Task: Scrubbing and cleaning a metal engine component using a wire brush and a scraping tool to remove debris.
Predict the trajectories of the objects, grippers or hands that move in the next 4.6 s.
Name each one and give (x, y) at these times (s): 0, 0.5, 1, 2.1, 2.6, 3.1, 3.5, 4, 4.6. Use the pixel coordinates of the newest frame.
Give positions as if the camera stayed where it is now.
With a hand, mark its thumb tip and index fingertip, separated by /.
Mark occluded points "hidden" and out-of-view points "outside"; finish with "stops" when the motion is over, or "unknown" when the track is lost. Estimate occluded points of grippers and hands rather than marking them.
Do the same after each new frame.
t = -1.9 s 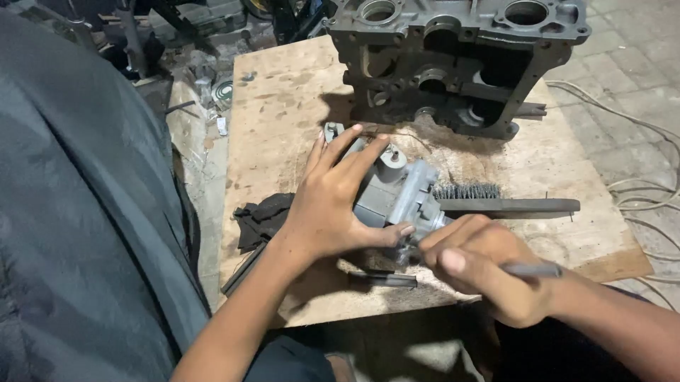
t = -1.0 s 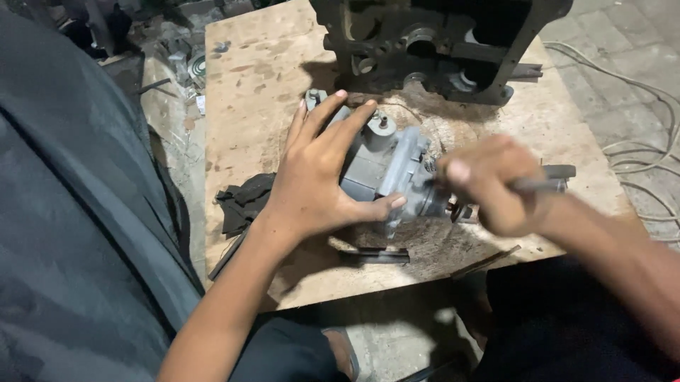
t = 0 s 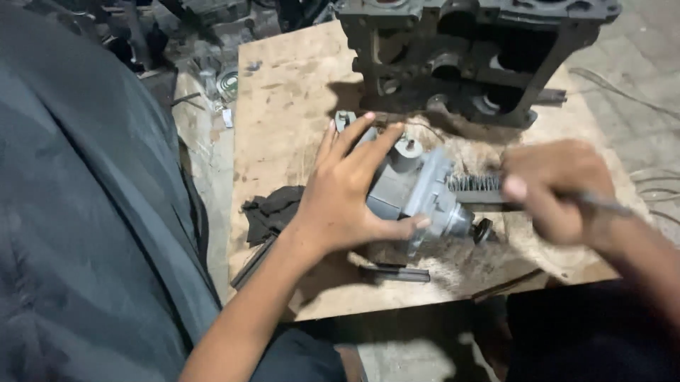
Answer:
small thin-handled grey brush: (563, 195) (556, 230) (526, 258) (550, 250) (535, 234) (542, 209) (551, 212) (547, 217) (532, 254)
right hand: (511, 176)/(541, 210) (500, 237)/(526, 250) (478, 260)/(504, 269) (489, 256)/(519, 262) (487, 239)/(512, 253) (498, 193)/(520, 229) (495, 192)/(519, 227) (499, 190)/(517, 226) (483, 233)/(504, 258)

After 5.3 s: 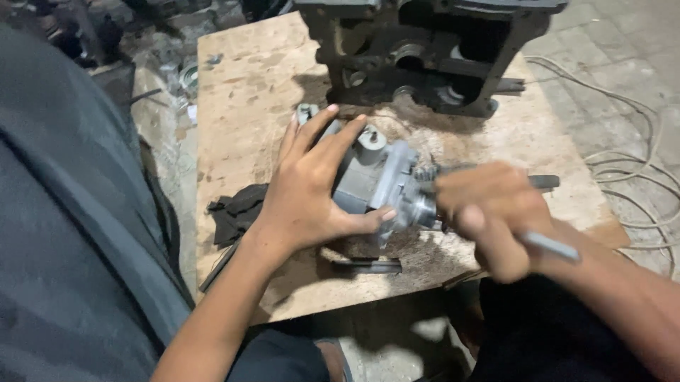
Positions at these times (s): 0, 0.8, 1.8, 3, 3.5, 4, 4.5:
small thin-handled grey brush: (508, 230) (521, 219) (472, 249) (474, 234) (472, 221) (477, 230) (483, 213)
right hand: (460, 208)/(478, 240) (478, 187)/(490, 236) (427, 228)/(450, 257) (440, 210)/(463, 245) (432, 221)/(455, 252) (431, 214)/(461, 251) (439, 196)/(456, 221)

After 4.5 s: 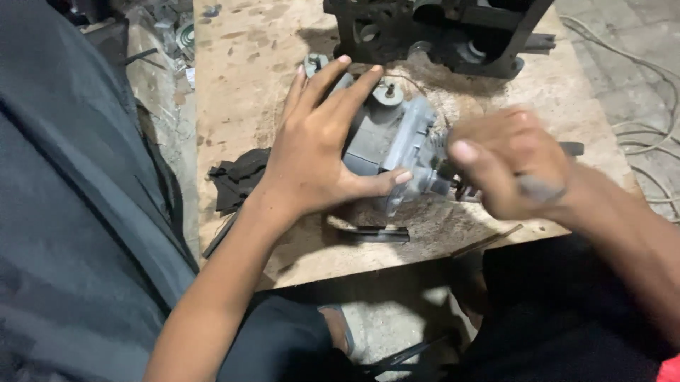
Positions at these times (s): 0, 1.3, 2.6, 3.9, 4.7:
small thin-handled grey brush: (510, 178) (532, 190) (564, 147) (509, 196) (537, 202)
right hand: (463, 158)/(478, 187) (489, 169)/(512, 222) (539, 123)/(529, 188) (470, 166)/(483, 213) (490, 165)/(491, 222)

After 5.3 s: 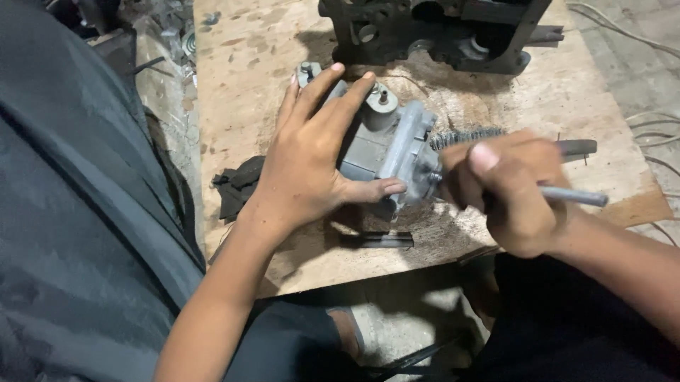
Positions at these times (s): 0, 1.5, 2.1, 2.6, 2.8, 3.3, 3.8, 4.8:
small thin-handled grey brush: (531, 190) (549, 167) (558, 135) (533, 112) (541, 107) (580, 106) (546, 132) (555, 148)
left hand: (400, 190)/(366, 75) (364, 127)/(367, 77) (364, 129)/(366, 76) (364, 133)/(365, 78) (367, 136)/(365, 78) (402, 205)/(368, 77) (402, 196)/(371, 79) (402, 195)/(370, 77)
right hand: (489, 150)/(496, 210) (516, 117)/(515, 198) (548, 86)/(502, 150) (496, 74)/(472, 79) (527, 56)/(489, 84) (511, 69)/(503, 127) (476, 111)/(471, 155) (469, 128)/(486, 174)

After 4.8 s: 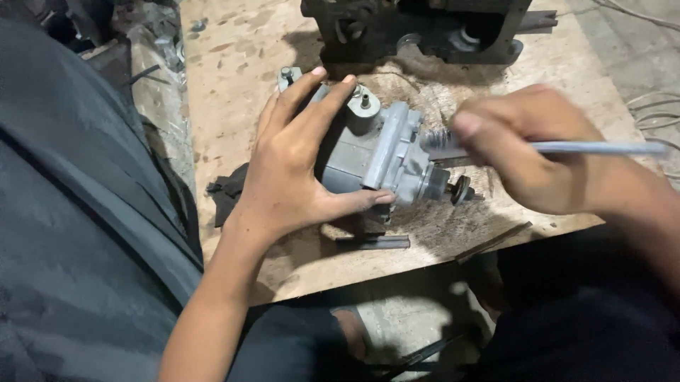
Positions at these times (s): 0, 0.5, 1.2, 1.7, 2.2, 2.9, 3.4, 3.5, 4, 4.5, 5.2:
small thin-handled grey brush: (542, 146) (508, 185) (519, 194) (530, 128) (533, 177) (513, 146) (498, 131) (507, 133) (500, 107) (448, 109) (454, 101)
left hand: (389, 200)/(349, 82) (389, 200)/(348, 83) (387, 198)/(348, 84) (388, 202)/(349, 85) (384, 200)/(347, 84) (208, 111)/(215, 49) (246, 105)/(273, 73) (237, 103)/(253, 58) (212, 123)/(230, 44) (398, 190)/(348, 82) (401, 180)/(268, 76)
right hand: (453, 130)/(474, 175) (434, 170)/(477, 196) (435, 176)/(478, 204) (457, 112)/(492, 145) (442, 147)/(481, 185) (444, 127)/(491, 150) (442, 139)/(484, 147) (458, 148)/(481, 144) (514, 107)/(527, 81) (457, 124)/(474, 110) (448, 211)/(443, 176)

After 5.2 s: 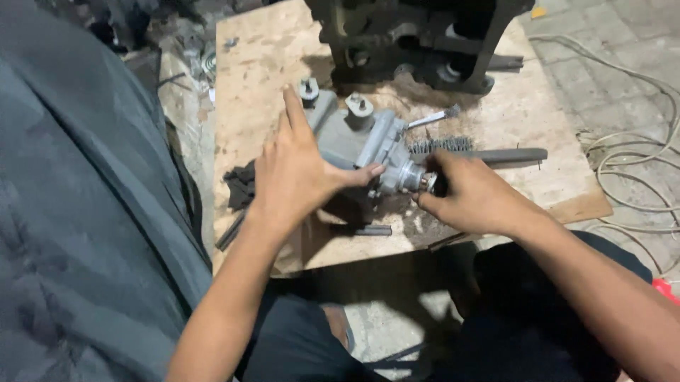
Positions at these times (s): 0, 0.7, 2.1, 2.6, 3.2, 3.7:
grey metal engine component: (359, 150) (328, 152) (349, 193) (368, 169) (359, 169) (354, 162)
left hand: (383, 170)/(291, 86) (319, 148)/(277, 131) (345, 175)/(359, 145) (374, 151)/(352, 123) (371, 153)/(355, 129) (358, 154)/(364, 105)
right hand: (420, 200)/(419, 175) (387, 179)/(397, 151) (367, 244)/(384, 146) (395, 200)/(376, 110) (503, 169)/(497, 160) (501, 89)/(514, 133)

